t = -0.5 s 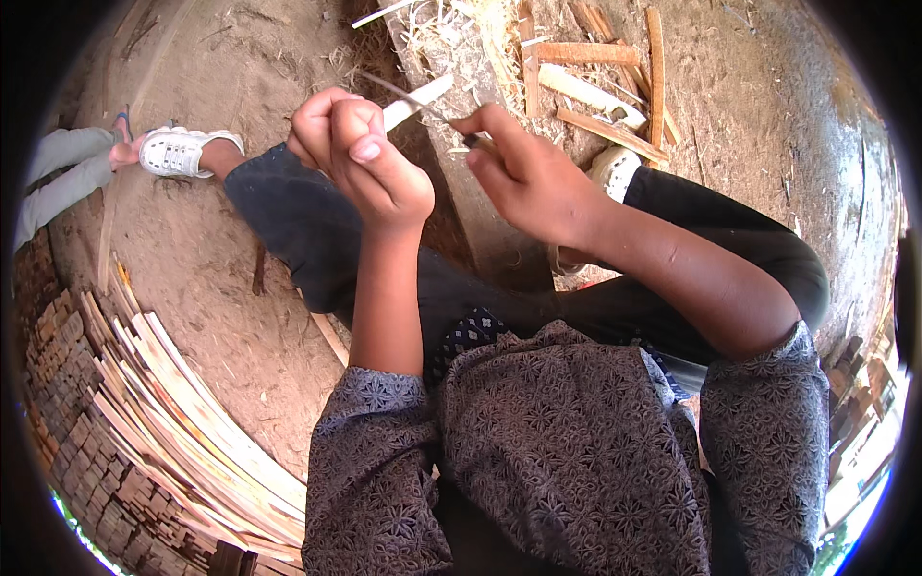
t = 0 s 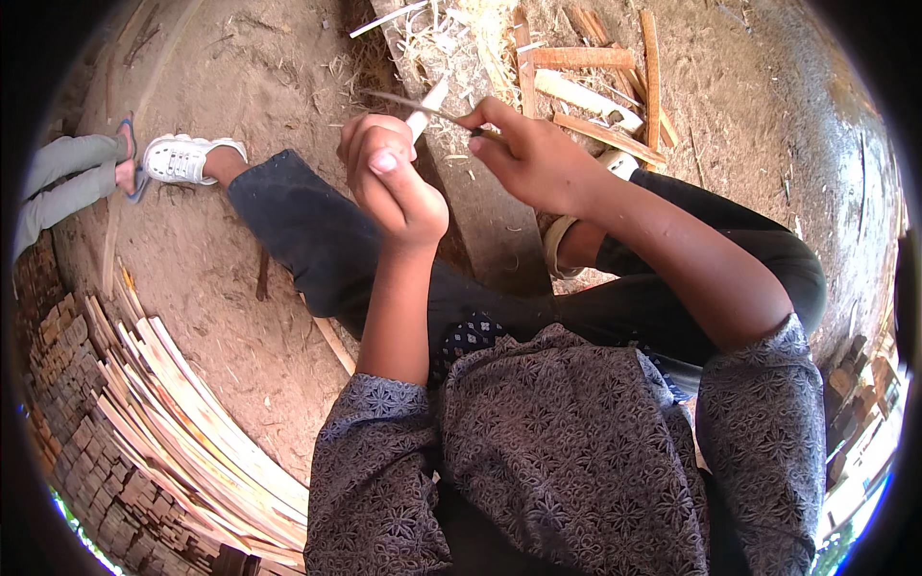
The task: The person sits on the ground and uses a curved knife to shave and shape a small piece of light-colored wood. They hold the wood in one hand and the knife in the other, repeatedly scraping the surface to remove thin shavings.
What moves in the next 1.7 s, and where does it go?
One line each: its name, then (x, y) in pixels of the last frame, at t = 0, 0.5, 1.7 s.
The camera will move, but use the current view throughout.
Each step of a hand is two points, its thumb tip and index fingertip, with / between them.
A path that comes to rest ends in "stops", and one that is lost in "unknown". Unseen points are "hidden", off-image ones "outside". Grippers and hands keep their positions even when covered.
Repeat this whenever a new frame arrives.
curved carving knife: (439, 115) (469, 101) (488, 95)
left hand: (387, 138)/(407, 156) (404, 139)/(419, 162) (438, 150)/(442, 176)
right hand: (476, 144)/(473, 124) (490, 121)/(490, 110) (506, 111)/(511, 104)

